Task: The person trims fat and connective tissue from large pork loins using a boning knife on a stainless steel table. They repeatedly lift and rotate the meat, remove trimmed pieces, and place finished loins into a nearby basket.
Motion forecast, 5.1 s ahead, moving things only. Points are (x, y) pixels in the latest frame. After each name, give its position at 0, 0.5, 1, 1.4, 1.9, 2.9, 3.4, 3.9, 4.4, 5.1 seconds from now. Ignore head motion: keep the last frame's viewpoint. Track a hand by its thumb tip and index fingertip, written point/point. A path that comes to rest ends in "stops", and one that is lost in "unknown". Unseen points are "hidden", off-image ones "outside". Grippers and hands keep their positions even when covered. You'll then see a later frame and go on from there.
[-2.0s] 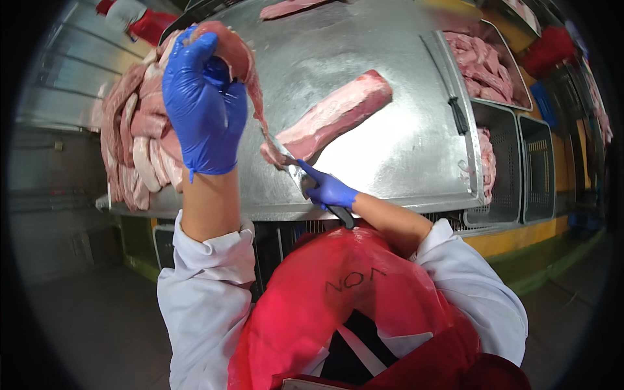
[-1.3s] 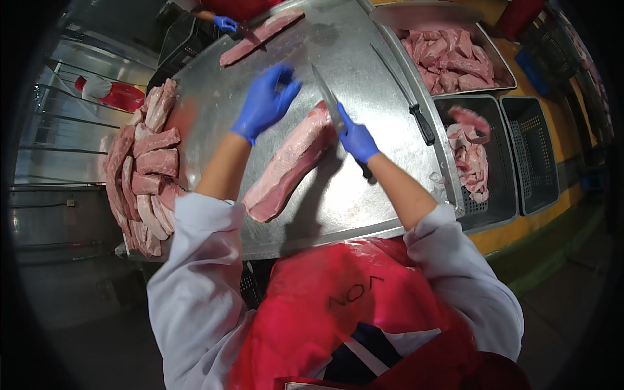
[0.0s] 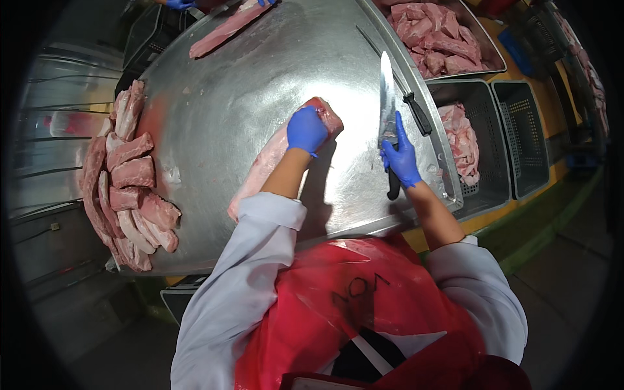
black-handled knife: (389, 125) (348, 170) (324, 142) (318, 140) (307, 145) (295, 168) (285, 179) (295, 212) (259, 198) (227, 204)
long pink pork loin: (283, 156) (285, 162) (288, 160) (286, 157) (282, 156) (282, 160) (281, 159) (279, 161) (275, 160) (264, 170)
strip of pork trimming: hidden hidden hidden hidden (287, 116) (260, 127) (240, 145) (215, 160) (188, 185) (134, 235)
left hand: (329, 120)/(316, 119) (299, 122)/(294, 125) (295, 119)/(293, 122) (290, 108)/(290, 112) (283, 98)/(285, 101) (237, 99)/(244, 104) (201, 113)/(206, 114) (170, 129)/(176, 126) (137, 157)/(138, 155) (76, 250)/(71, 231)
right hand: (384, 145)/(395, 116) (351, 173)/(346, 145) (331, 155)/(328, 127) (323, 155)/(319, 126) (311, 153)/(304, 125) (302, 178)/(290, 153) (297, 187)/(281, 164) (297, 211)/(281, 188) (270, 206)/(254, 182) (238, 215)/(226, 194)

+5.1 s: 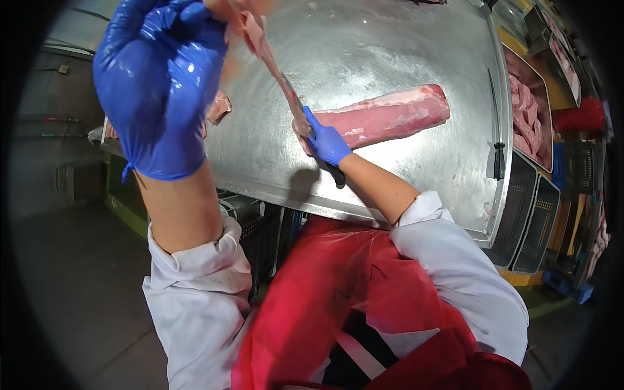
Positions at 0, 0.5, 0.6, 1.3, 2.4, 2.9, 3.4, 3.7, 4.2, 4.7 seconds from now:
black-handled knife: (308, 127) (335, 178) (359, 172) (443, 97) (477, 159) (432, 109) (421, 114) (418, 101) (425, 136) (422, 145)
long pink pork loin: (372, 120) (381, 120) (381, 120) (378, 120) (388, 140) (388, 135) (384, 137) (382, 137) stops
strip of pork trimming: (270, 63) (337, 53) (513, 98) hidden hidden hidden hidden hidden hidden hidden
right hand: (313, 145)/(312, 116) (339, 190)/(324, 161) (368, 186)/(358, 153) (445, 103)/(451, 81) (470, 172)/(488, 151) (428, 121)/(444, 102) (416, 130)/(431, 107) (415, 118)/(423, 96) (423, 132)/(422, 104) (422, 147)/(420, 120)

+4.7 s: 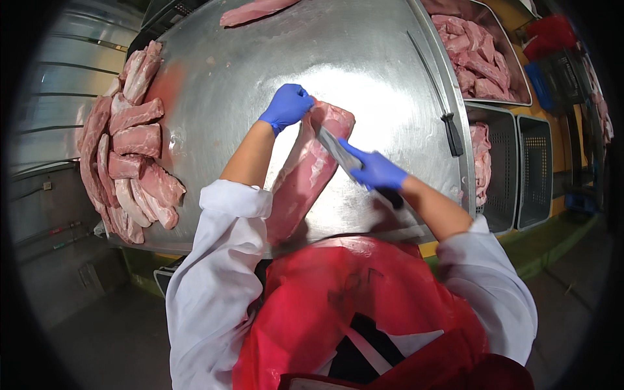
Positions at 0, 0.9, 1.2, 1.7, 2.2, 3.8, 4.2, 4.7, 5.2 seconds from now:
black-handled knife: (348, 163) (393, 165) (377, 156) (422, 181) (362, 144) (332, 207) (315, 217) (270, 216) (332, 204)
long pink pork loin: (307, 173) (301, 180) (301, 180) (301, 180) (302, 178) (300, 181) (296, 190) (263, 230) (288, 196)
strip of pork trimming: (309, 112) (303, 139) (303, 139) (303, 139) (300, 142) (279, 153) (265, 170) (231, 207) (415, 163)
right hand: (348, 166)/(339, 136) (399, 177)/(400, 144) (386, 171)/(383, 139) (422, 200)/(428, 171) (359, 154)/(368, 123) (336, 212)/(319, 187) (318, 223)/(305, 197) (284, 229)/(269, 204) (266, 254)/(253, 234)

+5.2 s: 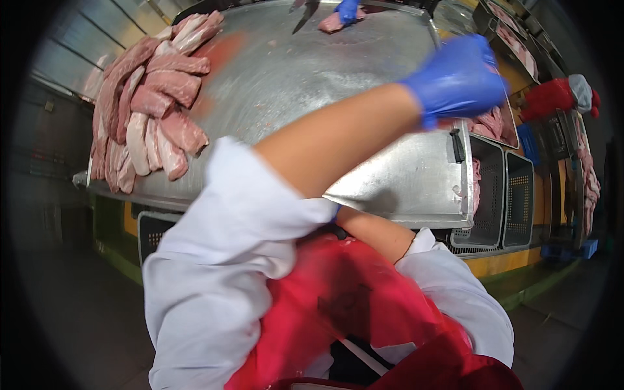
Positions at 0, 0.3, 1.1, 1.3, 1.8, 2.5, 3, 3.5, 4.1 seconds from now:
black-handled knife: (363, 176) (397, 176) (387, 117) (376, 121) (371, 161) (355, 123) (356, 181) (319, 172) (382, 138)
strip of pork trimming: (450, 123) (496, 138) hidden hidden hidden hidden hidden hidden hidden
strip of pork trimming: hidden hidden hidden hidden (347, 112) (346, 101) (334, 94) (199, 131) hidden
left hand: (486, 86)/(482, 71) (406, 72)/(405, 56) (355, 110)/(352, 111) (360, 110)/(357, 111) (344, 106)/(343, 108) (348, 102)/(340, 103) (345, 88)/(339, 88) (153, 130)/(146, 112) (183, 276)/(168, 275)
right hand: (291, 209)/(281, 187) (400, 191)/(401, 163) (387, 126)/(394, 107) (378, 127)/(382, 111) (374, 164)/(373, 143) (356, 130)/(360, 111) (360, 178)/(348, 156) (334, 183)/(321, 157) (378, 146)/(389, 127)

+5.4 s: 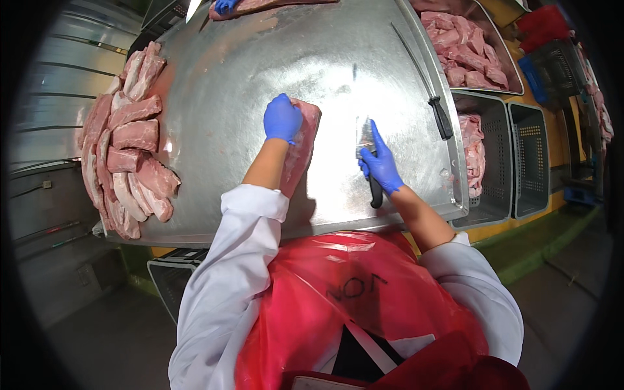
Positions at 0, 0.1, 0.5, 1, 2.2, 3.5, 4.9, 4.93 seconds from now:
black-handled knife: (366, 140) (345, 132) (328, 150) (322, 168) (281, 169) (456, 200) (384, 133) (385, 125)
long pink pork loin: (295, 153) (292, 155) (290, 158) (279, 168) (268, 168) (288, 152) hidden hidden
black-handled honing steel: (425, 83) (425, 83) (425, 83) (425, 83) (425, 83) (425, 83) (371, 169) (373, 171)
small pork scrap: hidden hidden (293, 104) (210, 111) hidden hidden hidden hidden
left hand: (298, 107)/(292, 106) (290, 106)/(284, 109) (292, 98)/(284, 102) (204, 115)/(202, 117) (273, 200)/(252, 179) (288, 149)/(275, 136) (354, 208)/(344, 204) (355, 208)/(345, 204)
right hand: (361, 150)/(371, 122) (341, 143)/(349, 114) (328, 148)/(317, 121) (337, 180)/(327, 155) (303, 186)/(283, 162) (454, 227)/(467, 202) (387, 150)/(382, 122) (384, 136)/(381, 110)

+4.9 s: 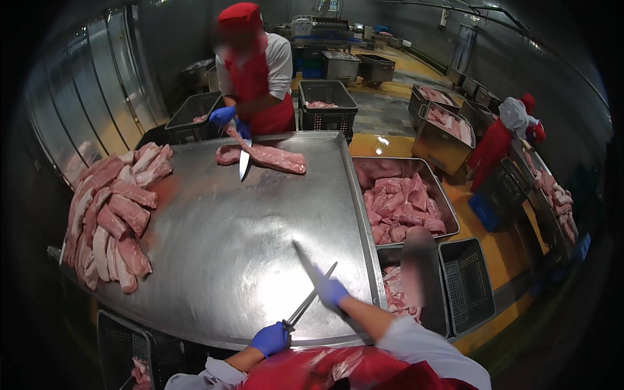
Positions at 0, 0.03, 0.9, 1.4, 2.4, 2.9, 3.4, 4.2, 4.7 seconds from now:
black-handled knife: (320, 280) (322, 274) (400, 259) (356, 307) (355, 307) (312, 308) (314, 319) (283, 295) (315, 302)
black-handled honing steel: (305, 304) (307, 305) (298, 271) (320, 297) (353, 245) stops
fat-capped pork loin: (135, 256) (135, 256) (135, 256) (135, 256) (135, 256) (136, 252) (150, 248) (220, 277) (257, 281)
left hand: (289, 331)/(281, 329) (290, 331)/(282, 329) (255, 313)/(251, 305) (279, 329)/(280, 319) (212, 274)/(211, 256) (145, 262)/(146, 251) (180, 266)/(180, 259) (206, 256)/(212, 237) (268, 244)/(250, 226)
right hand: (321, 292)/(319, 272) (320, 282)/(320, 263) (399, 280)/(396, 275) (360, 315)/(362, 317) (364, 319)/(362, 319) (315, 315)/(313, 320) (315, 327)/(313, 330) (285, 306)/(285, 308) (309, 313)/(307, 313)

